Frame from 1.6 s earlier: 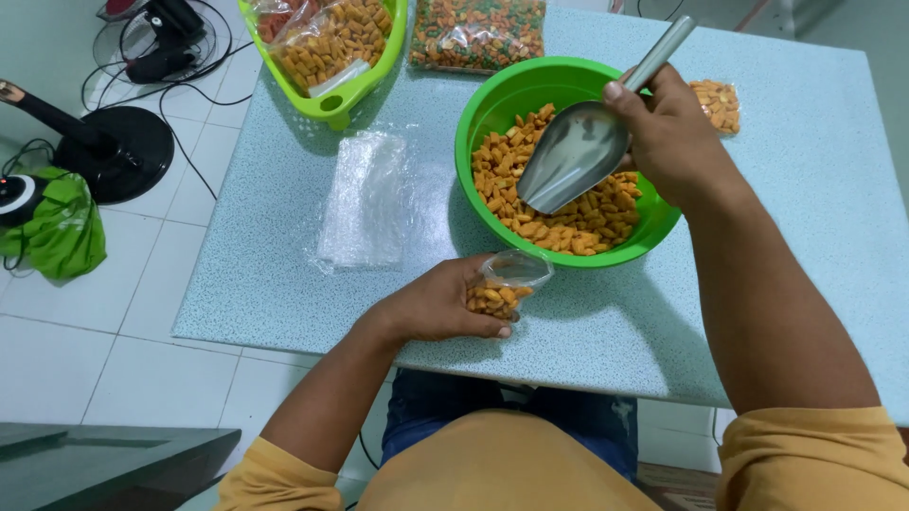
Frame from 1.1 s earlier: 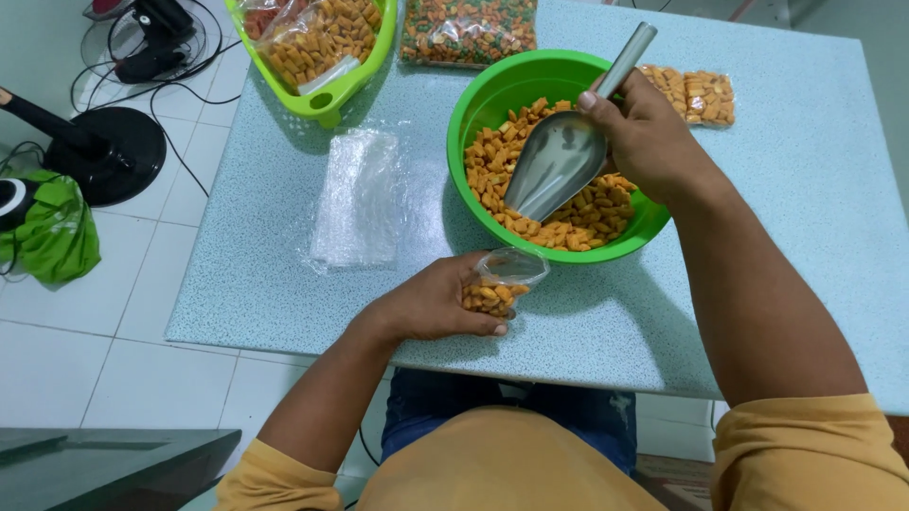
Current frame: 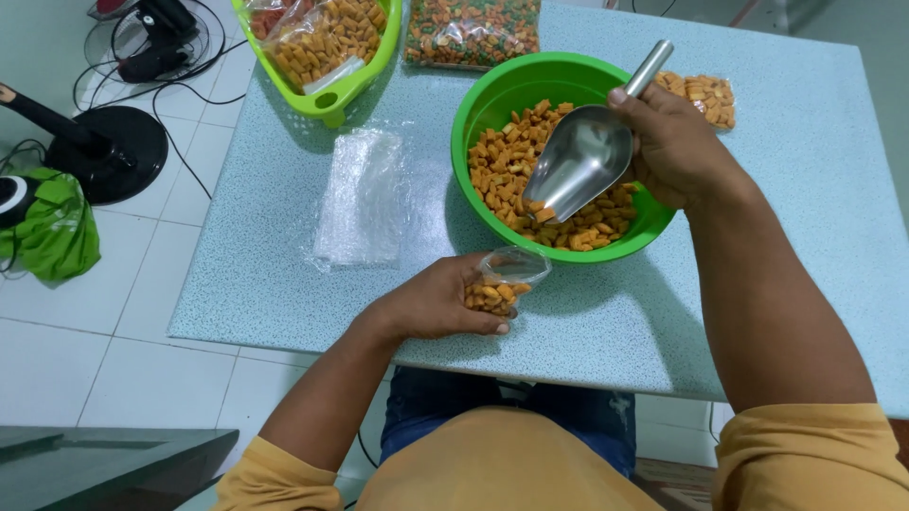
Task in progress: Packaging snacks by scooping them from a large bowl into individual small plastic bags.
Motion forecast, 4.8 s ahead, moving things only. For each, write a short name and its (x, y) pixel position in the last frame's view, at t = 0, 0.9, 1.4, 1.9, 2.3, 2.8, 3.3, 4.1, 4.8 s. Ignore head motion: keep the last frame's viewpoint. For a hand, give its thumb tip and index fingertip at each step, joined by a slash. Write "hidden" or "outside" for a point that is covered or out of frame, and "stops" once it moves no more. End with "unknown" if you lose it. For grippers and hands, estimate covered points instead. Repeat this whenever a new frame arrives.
metal scoop: (587, 149) (562, 143) (577, 161) (594, 153) (581, 136) (571, 157) (575, 162) (569, 161) (593, 164)
right hand: (611, 97)/(609, 102) (581, 91)/(588, 93) (595, 108)/(597, 117) (621, 93)/(620, 96) (612, 83)/(612, 86) (590, 107)/(593, 107) (595, 109)/(596, 117) (583, 110)/(584, 114) (607, 113)/(609, 117)

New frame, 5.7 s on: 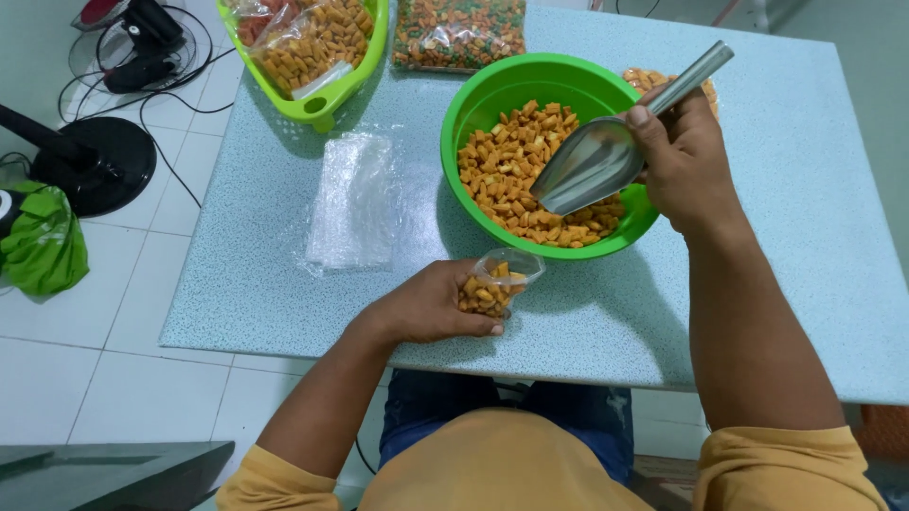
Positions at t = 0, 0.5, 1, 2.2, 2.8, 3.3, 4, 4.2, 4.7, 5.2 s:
metal scoop: (604, 153) (582, 164) (558, 163) (561, 159) (558, 157) (575, 172) (543, 141) (541, 143) (555, 153) (594, 153)
left hand: (499, 333)/(512, 284) (501, 327)/(507, 297) stops
right hand: (635, 110)/(642, 105) (595, 111)/(598, 118) (571, 111)/(571, 117) (585, 112)/(575, 113) (572, 109)/(568, 112) (593, 111)/(588, 106) (568, 91)/(567, 97) (566, 92)/(565, 100) (572, 105)/(571, 108) (627, 96)/(622, 110)

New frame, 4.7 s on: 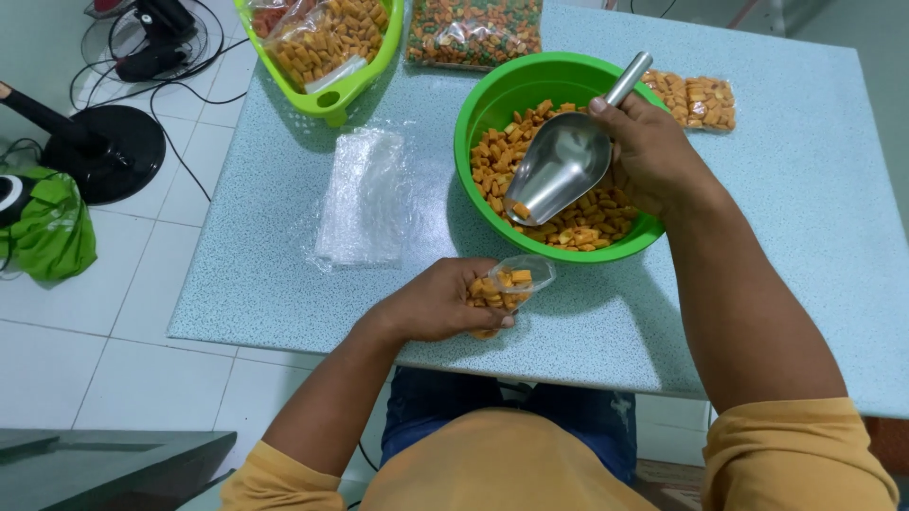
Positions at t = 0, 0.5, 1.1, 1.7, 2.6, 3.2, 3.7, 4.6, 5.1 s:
metal scoop: (570, 153) (610, 155) (603, 173) (595, 188) (564, 139) (564, 155) (577, 164) (599, 170) (585, 139)
right hand: (590, 105)/(587, 109) (647, 97)/(641, 111) (637, 114)/(631, 119) (624, 143)/(619, 128) (592, 89)/(593, 92) (583, 110)/(586, 108) (598, 114)/(597, 118) (635, 120)/(623, 113) (620, 91)/(619, 92)

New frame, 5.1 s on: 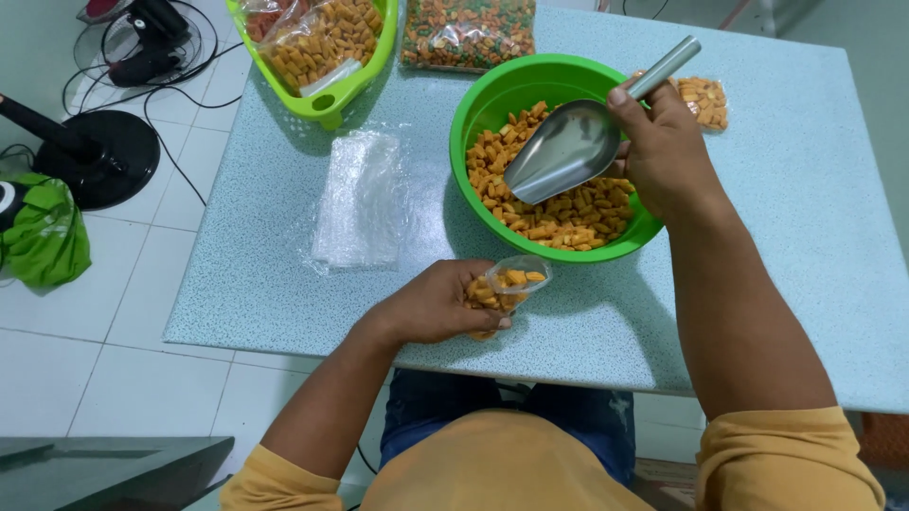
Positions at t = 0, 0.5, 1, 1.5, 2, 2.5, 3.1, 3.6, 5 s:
metal scoop: (581, 139) (539, 128) (548, 146) (567, 153) (594, 180) (599, 159) (602, 213) stops
small open plastic bag of orange snacks: (503, 290) (502, 289) (502, 289) (502, 289) (501, 291) (499, 284) (510, 287) (577, 302) (584, 357)
left hand: (507, 326)/(512, 302) (507, 326)/(512, 304) (508, 327)/(512, 303) (508, 327)/(513, 303) (508, 327)/(514, 303) (504, 320)/(518, 287) (536, 320)/(533, 281) (612, 329)/(599, 292) (603, 366)/(605, 342)
right hand: (614, 91)/(614, 92) (564, 82)/(567, 87) (570, 99)/(570, 106) (593, 106)/(589, 111) (628, 130)/(621, 119) (613, 167)/(612, 143) (635, 261)/(666, 205) (590, 361)/(620, 288) (580, 368)/(593, 339)

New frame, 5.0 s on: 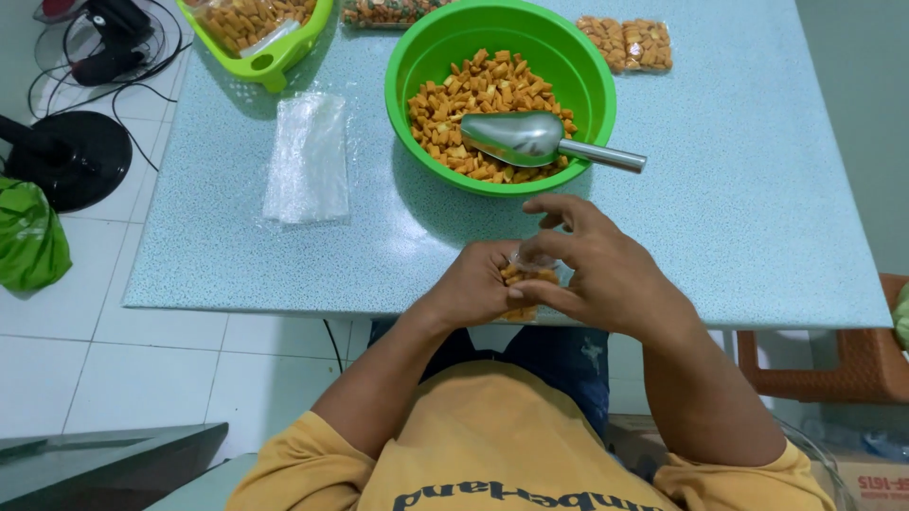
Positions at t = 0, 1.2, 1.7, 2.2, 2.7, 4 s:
small open plastic bag of orange snacks: (525, 282) (538, 295) (544, 284) stops
left hand: (547, 291)/(547, 270) (549, 324)/(555, 307) (551, 313)/(556, 292) (552, 301)/(554, 278) (550, 313)/(556, 287) (548, 311)/(555, 285)
right hand: (519, 290)/(531, 263) (558, 288)/(528, 287) (629, 273)/(643, 255) (593, 282)/(588, 275) (604, 281)/(574, 250) (671, 255)/(684, 251)

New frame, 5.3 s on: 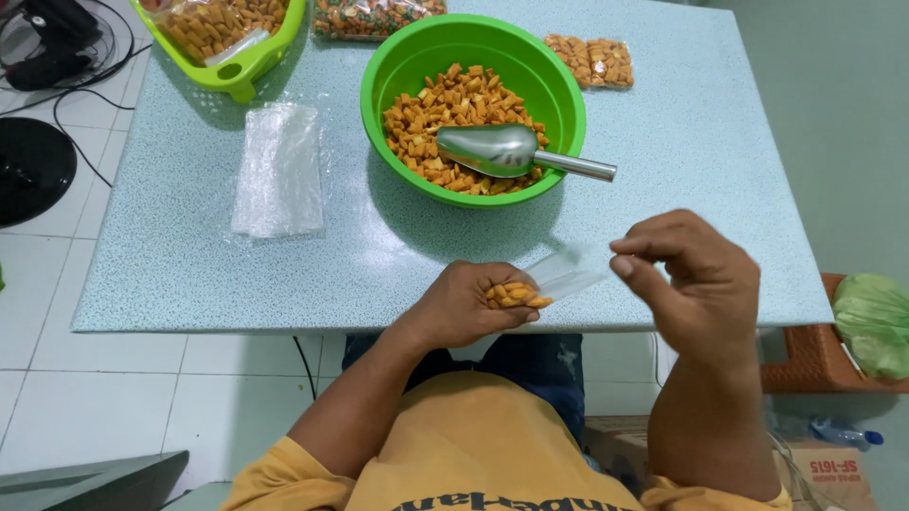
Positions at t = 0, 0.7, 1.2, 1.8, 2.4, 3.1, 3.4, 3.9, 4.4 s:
small open plastic bag of orange snacks: (527, 291) (529, 295) (531, 298) (519, 281) (525, 301) (527, 282) (532, 284) (534, 270) (533, 273)
left hand: (533, 320)/(536, 298) (532, 322)/(536, 297) (534, 321)/(538, 298) (534, 305)/(536, 284) (534, 325)/(540, 301) (536, 314)/(541, 282) (539, 267)/(546, 249) (543, 240)/(546, 222) (519, 253)/(526, 237)
right hand: (615, 258)/(620, 248) (627, 241)/(624, 245) (608, 243)/(617, 239) (569, 251)/(569, 253) (572, 263)/(552, 259) (578, 242)/(566, 239) (571, 231)/(560, 236) (563, 250)/(558, 243) (560, 254)/(551, 248)

